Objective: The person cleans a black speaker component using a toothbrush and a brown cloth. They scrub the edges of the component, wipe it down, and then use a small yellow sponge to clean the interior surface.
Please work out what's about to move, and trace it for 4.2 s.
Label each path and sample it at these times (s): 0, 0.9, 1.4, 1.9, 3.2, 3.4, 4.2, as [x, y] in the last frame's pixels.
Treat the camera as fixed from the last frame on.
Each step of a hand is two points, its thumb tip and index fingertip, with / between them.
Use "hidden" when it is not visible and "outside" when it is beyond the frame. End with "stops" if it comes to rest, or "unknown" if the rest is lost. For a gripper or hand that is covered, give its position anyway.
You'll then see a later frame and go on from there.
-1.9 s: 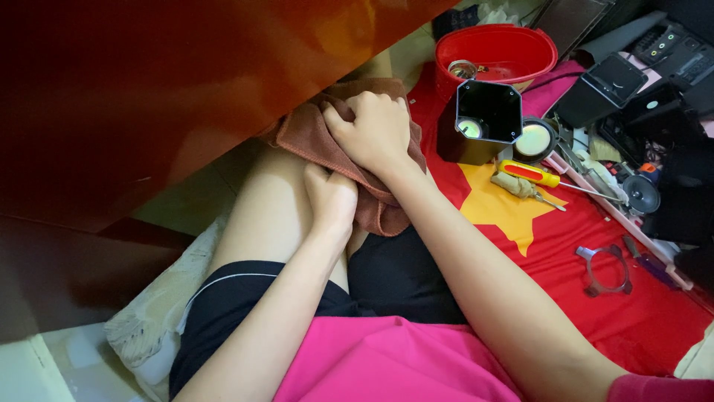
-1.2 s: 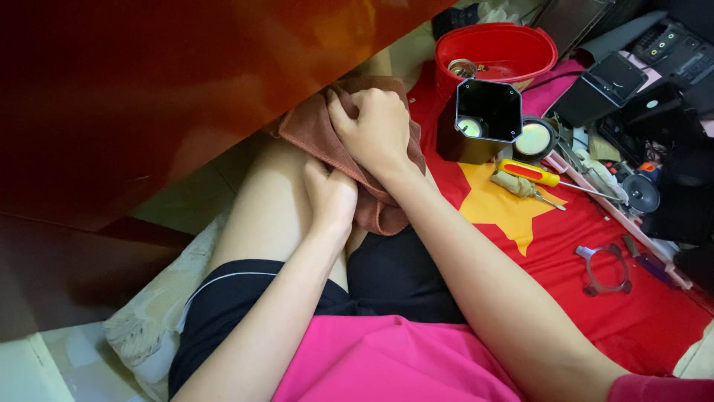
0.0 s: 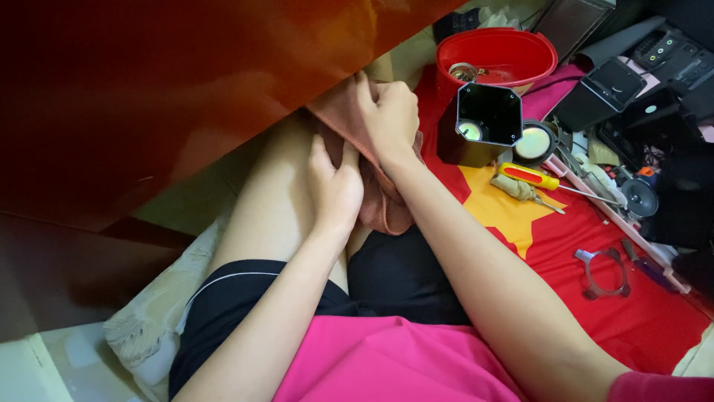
brown cloth: [364, 147] [349, 152] [350, 145] [351, 145] [362, 118] [371, 113] [365, 119]
left hand: [354, 136]/[333, 128] [348, 151]/[334, 138] [349, 154]/[337, 147] [359, 149]/[339, 139] [363, 162]/[341, 136] [362, 163]/[350, 137] [357, 155]/[359, 135]
right hand: [361, 77]/[362, 112] [333, 107]/[354, 129] [360, 116]/[364, 118] [365, 111]/[367, 96] [380, 116]/[430, 73] [370, 131]/[442, 66] [354, 161]/[371, 129]

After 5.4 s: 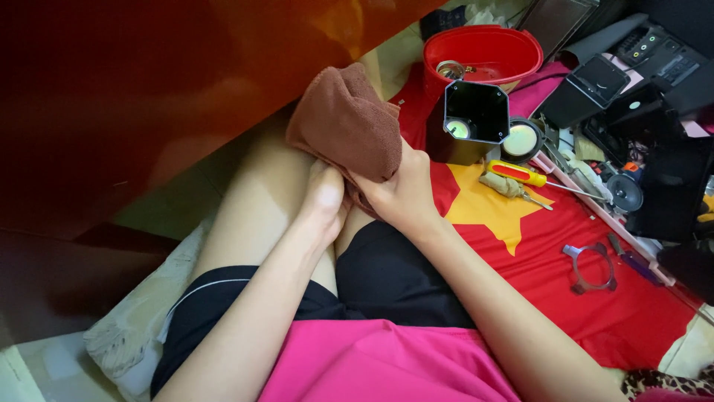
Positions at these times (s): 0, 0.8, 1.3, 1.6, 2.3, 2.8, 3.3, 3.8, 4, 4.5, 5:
brown cloth: [348, 127] [356, 122] [362, 120] [367, 118] [373, 120] [379, 124] [380, 126] [381, 129] [382, 131] [352, 131] [403, 141]
left hand: [347, 156]/[352, 139] [351, 153]/[354, 139] [353, 148]/[356, 137] [356, 144]/[360, 137] [356, 146]/[357, 145] [359, 143]/[365, 138] [358, 144]/[362, 139] [357, 144]/[364, 142] [356, 140]/[361, 142] [358, 157]/[357, 143] [354, 166]/[357, 155]
right hand: [346, 162]/[365, 150] [353, 151]/[385, 137] [357, 147]/[394, 142] [365, 143]/[408, 125] [384, 145]/[415, 127] [401, 142]/[412, 128] [413, 142]/[413, 130] [418, 138]/[413, 130] [424, 132]/[412, 131] [350, 112]/[389, 41] [309, 108]/[331, 127]

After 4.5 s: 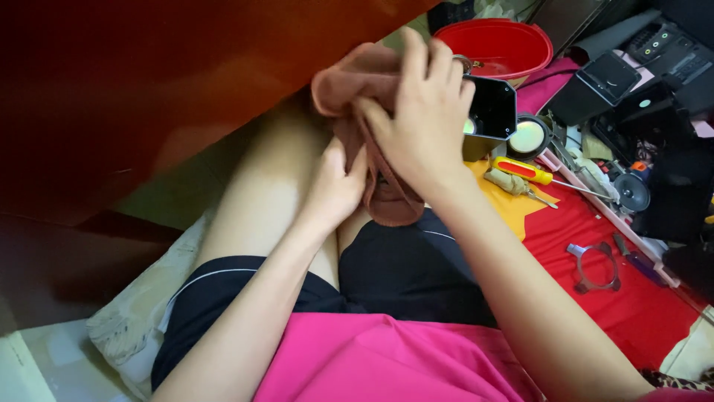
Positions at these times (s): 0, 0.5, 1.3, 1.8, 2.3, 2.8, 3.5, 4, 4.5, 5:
brown cloth: [364, 123] [414, 134] [381, 169] [372, 151] [373, 144] [377, 134] [355, 191] stops
left hand: [368, 150]/[368, 135] [363, 159]/[366, 148] [374, 152]/[366, 157] [372, 152]/[370, 153] [377, 150]/[368, 161] [385, 157]/[369, 161] [341, 131]/[335, 131] [337, 134]/[332, 126] [341, 131]/[336, 125] [343, 132]/[337, 124]
right hand: [362, 103]/[406, 31] [320, 98]/[341, 118] [337, 72]/[357, 104] [349, 79]/[368, 98] [361, 88]/[390, 108] [399, 60]/[408, 83] [320, 135]/[339, 111] [324, 126]/[342, 114] stops

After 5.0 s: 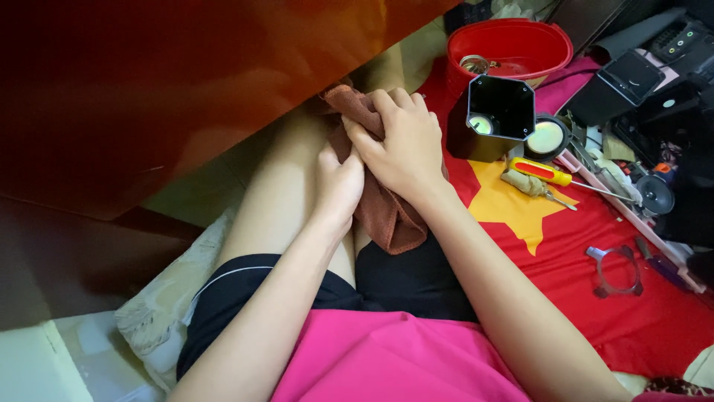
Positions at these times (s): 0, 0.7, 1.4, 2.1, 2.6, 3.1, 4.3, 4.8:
brown cloth: [375, 192] [374, 190] [382, 161] [441, 158] [402, 152] [357, 170] [367, 217] [376, 208]
black speaker front frame: hidden hidden hidden [423, 175] [420, 180] [429, 158] [459, 170] [406, 156]
left hand: [364, 134]/[358, 126] [365, 133]/[357, 128] [360, 118]/[339, 135] [335, 137]/[350, 142] [389, 146]/[349, 111] [292, 192]/[270, 187] [336, 208]/[309, 158] [318, 188]/[296, 160]
right hand: [349, 128]/[368, 113] [347, 126]/[366, 113] [402, 103]/[398, 86] [572, 172]/[555, 186] [416, 160]/[429, 164] [464, 153]/[457, 155] [498, 150]/[488, 164] [443, 145]/[432, 158]

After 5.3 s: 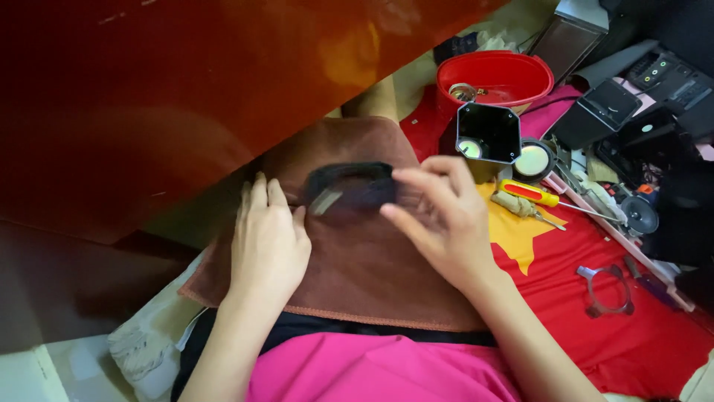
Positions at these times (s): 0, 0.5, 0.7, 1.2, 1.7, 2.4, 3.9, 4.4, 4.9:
black speaker front frame: [351, 190] [359, 205] [361, 203] [356, 192] [351, 189] [352, 190] [344, 179] stops
left hand: [301, 212]/[273, 183] [379, 226]/[344, 166] [390, 243]/[341, 161] [384, 236]/[329, 147] [379, 232]/[328, 156] [380, 231]/[331, 157] [380, 222]/[296, 157] stops
right hand: [384, 207]/[395, 172] [489, 220]/[488, 210] [480, 228]/[480, 224] [464, 237]/[461, 230] [477, 203]/[503, 147] [474, 209]/[491, 158] [363, 147]/[377, 151] [371, 143]/[385, 147] [374, 142]/[389, 148]

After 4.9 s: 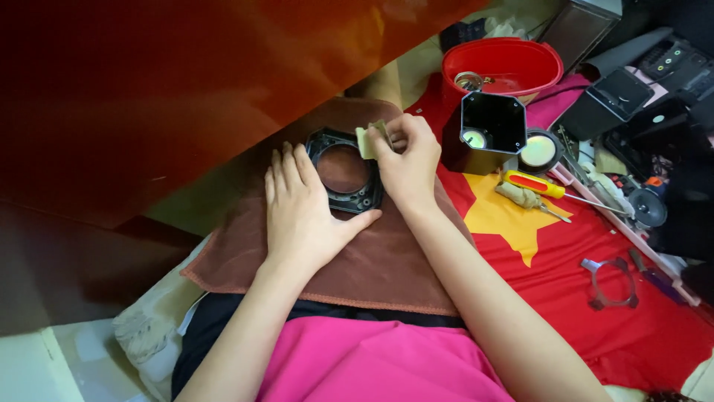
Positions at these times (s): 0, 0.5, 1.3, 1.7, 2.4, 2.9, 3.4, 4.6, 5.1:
small yellow sponge: [370, 141] [370, 144] [357, 149] [361, 144] [355, 152] [366, 149] [363, 148] [370, 150] [364, 145]
right hand: [372, 133]/[387, 138] [370, 137]/[384, 142] [360, 143]/[372, 143] [363, 138]/[375, 140] [356, 144]/[369, 149] [369, 142]/[379, 148] [366, 141]/[376, 145] [375, 147]/[383, 152] [364, 138]/[375, 144]

